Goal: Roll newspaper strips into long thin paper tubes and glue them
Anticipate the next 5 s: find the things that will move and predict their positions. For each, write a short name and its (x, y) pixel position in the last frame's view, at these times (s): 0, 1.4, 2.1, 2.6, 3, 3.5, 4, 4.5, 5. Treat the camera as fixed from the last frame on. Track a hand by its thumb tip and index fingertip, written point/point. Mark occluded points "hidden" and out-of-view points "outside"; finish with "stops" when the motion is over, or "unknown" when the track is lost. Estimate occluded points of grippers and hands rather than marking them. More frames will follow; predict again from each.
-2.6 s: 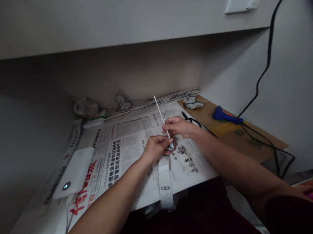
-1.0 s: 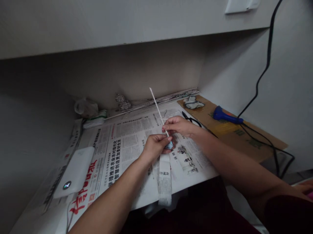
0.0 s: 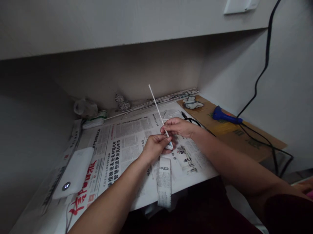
newspaper strip rolled into a thin tube: (165, 129) (164, 129) (160, 126) (161, 127) (160, 125) (161, 123) (160, 122) (161, 120) (161, 118)
left hand: (174, 138)/(175, 141) (172, 137)/(173, 139) (169, 134)/(171, 136) (172, 137)/(171, 140) stops
right hand: (162, 127)/(162, 131) (190, 105)/(190, 104) (167, 112)/(166, 115) (161, 124)/(158, 129) (159, 123)/(158, 128) (159, 125)/(160, 127) (159, 124)/(160, 127) stops

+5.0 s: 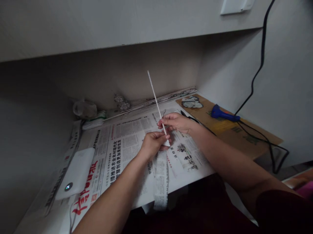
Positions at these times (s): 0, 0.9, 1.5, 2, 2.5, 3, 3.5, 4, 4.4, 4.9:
newspaper strip rolled into a thin tube: (161, 118) (160, 116) (160, 115) (160, 113) (160, 113) (160, 111) (159, 112) (159, 110) stops
right hand: (161, 122)/(161, 124) (160, 123)/(161, 125) (161, 123)/(161, 126) (161, 122)/(162, 124) (161, 122)/(161, 125) (162, 120)/(160, 126) (180, 102)/(179, 103) (187, 102)/(191, 101) (183, 107)/(186, 99) (162, 121)/(157, 126)

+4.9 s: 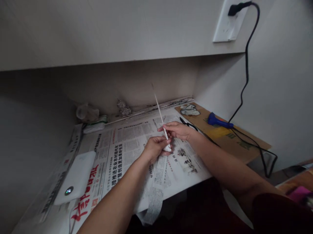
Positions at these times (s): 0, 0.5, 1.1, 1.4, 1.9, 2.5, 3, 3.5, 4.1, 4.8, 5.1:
newspaper strip rolled into a thin tube: (161, 115) (162, 115) (162, 114) (162, 112) (161, 110) (163, 108) (161, 105) (161, 104) (163, 103) (160, 104) (164, 103)

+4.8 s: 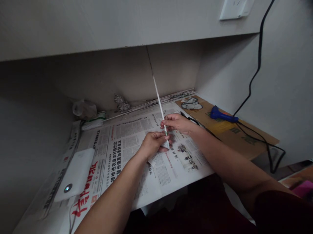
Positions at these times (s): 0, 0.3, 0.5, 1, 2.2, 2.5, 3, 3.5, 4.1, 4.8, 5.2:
newspaper strip rolled into a thin tube: (158, 97) (162, 96) (162, 96) (166, 96) (159, 96) (162, 96) (171, 91) (199, 94) (186, 130) (184, 154) (181, 168)
left hand: (172, 137)/(172, 138) (172, 138)/(172, 139) (172, 138)/(172, 138) (173, 139)/(173, 139) (175, 141)/(174, 141) (173, 139)/(174, 139) (168, 138)/(168, 137) (146, 133)/(142, 132) (122, 126)/(119, 125) (128, 125)/(129, 126) (128, 125)/(130, 126)
right hand: (162, 122)/(164, 125) (162, 123)/(163, 126) (163, 123)/(162, 127) (162, 123)/(164, 125) (163, 123)/(164, 127) (164, 120)/(162, 125) (161, 120)/(166, 121) (161, 118)/(159, 120) (156, 128)/(151, 127) (163, 149)/(159, 144) (160, 155)/(158, 158)

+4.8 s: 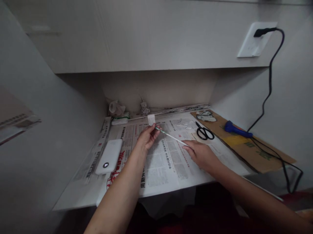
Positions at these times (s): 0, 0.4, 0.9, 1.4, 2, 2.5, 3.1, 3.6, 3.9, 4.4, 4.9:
newspaper strip rolled into a thin tube: (203, 153) (199, 165) (198, 164) (193, 162) (191, 169) (192, 170) stops
right hand: (184, 147)/(180, 143) (182, 151)/(178, 155) (177, 151)/(178, 154) (172, 147)/(175, 150) (167, 143)/(170, 148) (166, 140)/(166, 147) (165, 139)/(165, 145) (167, 136)/(167, 143) (167, 137)/(167, 145) stops

